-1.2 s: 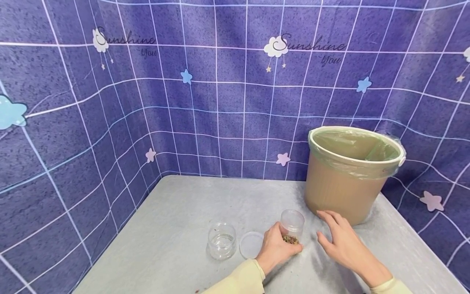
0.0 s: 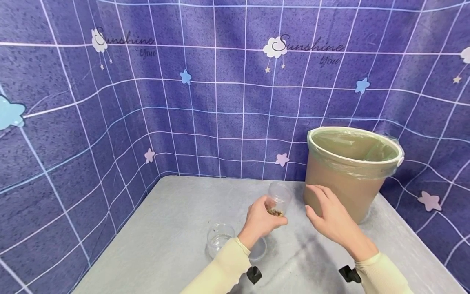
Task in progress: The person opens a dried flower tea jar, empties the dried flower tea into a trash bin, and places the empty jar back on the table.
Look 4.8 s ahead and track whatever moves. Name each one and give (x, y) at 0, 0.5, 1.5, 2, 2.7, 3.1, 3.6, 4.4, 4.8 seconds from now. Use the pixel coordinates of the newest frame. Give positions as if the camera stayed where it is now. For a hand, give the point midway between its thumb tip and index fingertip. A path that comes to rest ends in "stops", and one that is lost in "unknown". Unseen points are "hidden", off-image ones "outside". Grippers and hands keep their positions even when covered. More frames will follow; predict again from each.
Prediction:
clear plastic flower tea jar: (278, 202) (270, 188) (266, 184) (270, 189) (274, 195) (275, 195) (273, 196) stops
clear screw-on jar lid: (280, 190) (273, 178) (276, 177) (283, 184) (288, 191) (289, 192) (287, 193) stops
left hand: (275, 214) (267, 199) (259, 194) (260, 197) (263, 201) (264, 202) (263, 204) stops
right hand: (302, 196) (300, 182) (291, 173) (280, 176) (283, 184) (284, 185) (282, 185) (279, 186) (276, 187)

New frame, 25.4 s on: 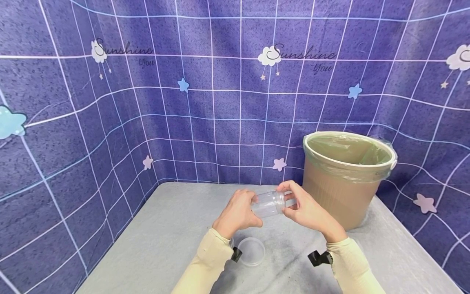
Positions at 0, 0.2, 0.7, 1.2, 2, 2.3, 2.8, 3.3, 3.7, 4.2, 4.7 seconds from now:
clear plastic flower tea jar: (264, 204) (264, 204) (263, 203) (261, 201) (262, 199) stops
clear screw-on jar lid: (281, 201) (282, 201) (283, 200) (284, 198) (299, 202) (305, 208) (313, 222) (318, 236) (319, 251) (319, 258) (319, 259)
right hand: (277, 201) (278, 201) (279, 199) (280, 199) (291, 203) (299, 210) (306, 224) (310, 237) (311, 251) (311, 260) (311, 261)

